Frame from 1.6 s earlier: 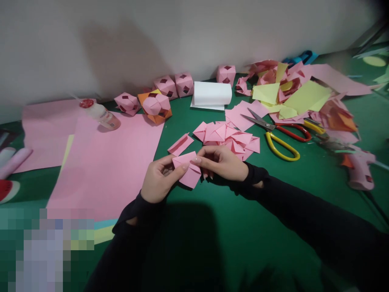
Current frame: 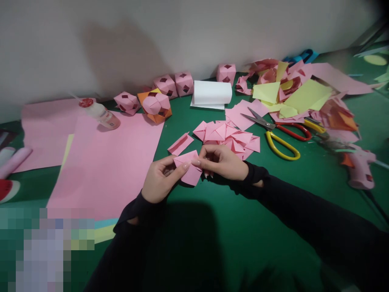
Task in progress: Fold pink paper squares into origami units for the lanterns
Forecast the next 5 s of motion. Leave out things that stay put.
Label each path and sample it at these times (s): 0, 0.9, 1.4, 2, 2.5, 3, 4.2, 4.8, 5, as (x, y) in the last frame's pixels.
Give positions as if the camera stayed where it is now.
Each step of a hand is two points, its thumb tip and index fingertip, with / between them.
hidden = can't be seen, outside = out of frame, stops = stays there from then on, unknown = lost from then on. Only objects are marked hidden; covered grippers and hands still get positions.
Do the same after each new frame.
folded pink paper square: (188, 167) (189, 170) (188, 171) (188, 169) (186, 167) (187, 167) (187, 160) (183, 157) (183, 157)
left hand: (193, 165)/(191, 164) (194, 169)/(190, 172) (192, 167)/(189, 171) (193, 167)/(188, 174) (192, 166)/(190, 168) (192, 166)/(188, 169) (190, 164)/(189, 159) (183, 160)/(185, 157) (183, 160)/(184, 157)
right hand: (192, 168)/(202, 166) (192, 163)/(203, 164) (190, 167)/(201, 171) (190, 167)/(204, 171) (190, 168)/(201, 172) (190, 169)/(203, 172) (201, 144)/(199, 155) (199, 155)/(193, 153) (200, 155)/(195, 155)

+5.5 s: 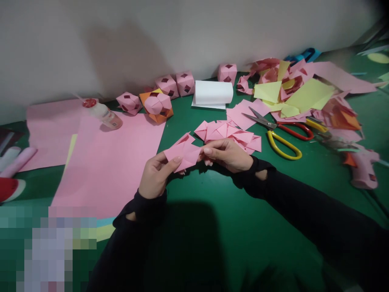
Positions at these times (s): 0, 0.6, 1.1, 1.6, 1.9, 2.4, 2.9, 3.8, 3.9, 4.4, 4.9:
folded pink paper square: (184, 155) (187, 159) (191, 163) (192, 162) (192, 163) (180, 154) (188, 161) stops
left hand: (184, 158)/(185, 157) (192, 163)/(191, 154) (198, 172)/(196, 162) (197, 170)/(195, 163) (197, 172)/(195, 165) (181, 156)/(181, 151) (193, 164)/(192, 156) (191, 164)/(185, 165) (191, 164)/(186, 165) (194, 167)/(188, 165) (193, 165)/(193, 161)
right hand: (203, 151)/(199, 156) (199, 162)/(197, 158) (195, 176)/(205, 164) (195, 176)/(207, 163) (195, 179)/(206, 165) (202, 158)/(194, 152) (196, 168)/(196, 164) (194, 169)/(202, 165) (194, 169)/(202, 165) stops

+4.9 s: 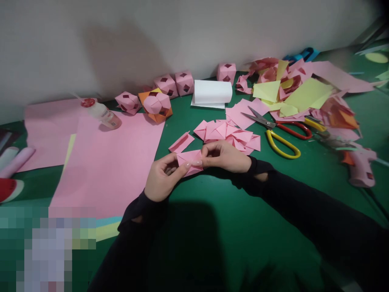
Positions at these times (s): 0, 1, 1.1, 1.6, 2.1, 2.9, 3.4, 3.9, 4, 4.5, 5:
folded pink paper square: (190, 162) (188, 164) (188, 164) (189, 164) (189, 166) (187, 165) (185, 162) (182, 160) (182, 160) (181, 158) (188, 163)
left hand: (193, 164)/(193, 160) (193, 164)/(192, 163) (193, 164)/(192, 163) (195, 164)/(191, 167) (196, 167)/(189, 169) (196, 165)/(187, 172) (190, 162)/(187, 166) (187, 161)/(183, 162) (187, 160)/(184, 162) (182, 157)/(180, 160) (192, 163)/(191, 161)
right hand: (195, 169)/(205, 165) (196, 159)/(195, 158) (196, 160)/(197, 159) (194, 154)/(200, 160) (200, 144)/(200, 161) (190, 163)/(201, 168) (190, 165)/(201, 169) (192, 161)/(199, 172) (190, 163)/(198, 172) (191, 166)/(194, 169) (192, 161)/(197, 160)

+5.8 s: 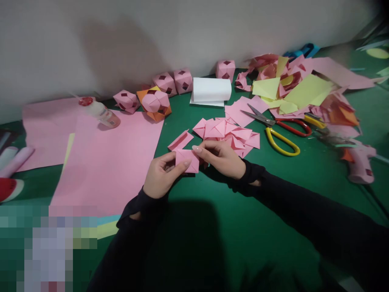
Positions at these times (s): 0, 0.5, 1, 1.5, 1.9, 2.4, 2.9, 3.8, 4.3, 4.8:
folded pink paper square: (187, 161) (183, 159) (183, 160) (187, 163) (187, 164) (186, 163) (182, 159) (186, 164) (188, 165) (192, 167)
left hand: (192, 161)/(191, 163) (188, 159)/(184, 161) (190, 162)/(184, 166) (193, 166)/(188, 167) (192, 166)/(188, 168) (191, 162)/(190, 162) (187, 157)/(187, 155) (194, 163)/(191, 163) (195, 164)/(191, 168) (193, 161)/(189, 168)
right hand: (192, 154)/(199, 161) (191, 157)/(199, 163) (192, 166)/(200, 166) (195, 166)/(199, 165) (195, 170)/(200, 167) (193, 170)/(201, 169) (190, 168)/(197, 171) (192, 163)/(198, 163) (191, 160)/(197, 162) (197, 155)/(203, 162)

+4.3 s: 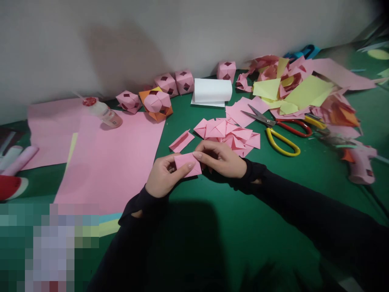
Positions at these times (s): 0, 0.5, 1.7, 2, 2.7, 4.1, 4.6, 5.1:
folded pink paper square: (188, 165) (193, 166) (180, 138) (190, 154) (189, 154) (188, 155) (188, 159) (193, 161)
left hand: (195, 164)/(192, 167) (194, 160)/(190, 167) (172, 145)/(173, 132) (180, 160)/(184, 147) (187, 154)/(185, 158) (190, 156)/(185, 155) (187, 155)/(187, 161) (194, 160)/(195, 165)
right hand: (192, 160)/(198, 161) (198, 154)/(204, 161) (218, 154)/(211, 144) (212, 159)/(208, 141) (198, 156)/(196, 146) (201, 152)/(198, 151) (196, 168)/(200, 160) (197, 168)/(206, 161)

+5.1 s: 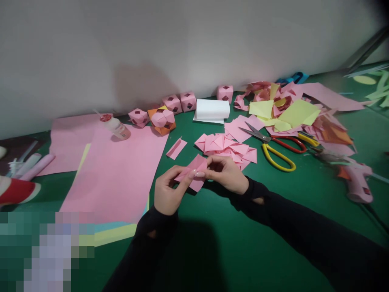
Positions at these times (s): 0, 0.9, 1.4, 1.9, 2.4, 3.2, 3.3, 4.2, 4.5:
right hand: (196, 179)/(205, 173) (195, 187)/(202, 174) (195, 173)/(200, 171) (196, 172)/(200, 171) (196, 171)/(201, 170) (196, 172)/(201, 170) (196, 172)/(201, 170) (198, 172)/(204, 174) (198, 169)/(205, 175)

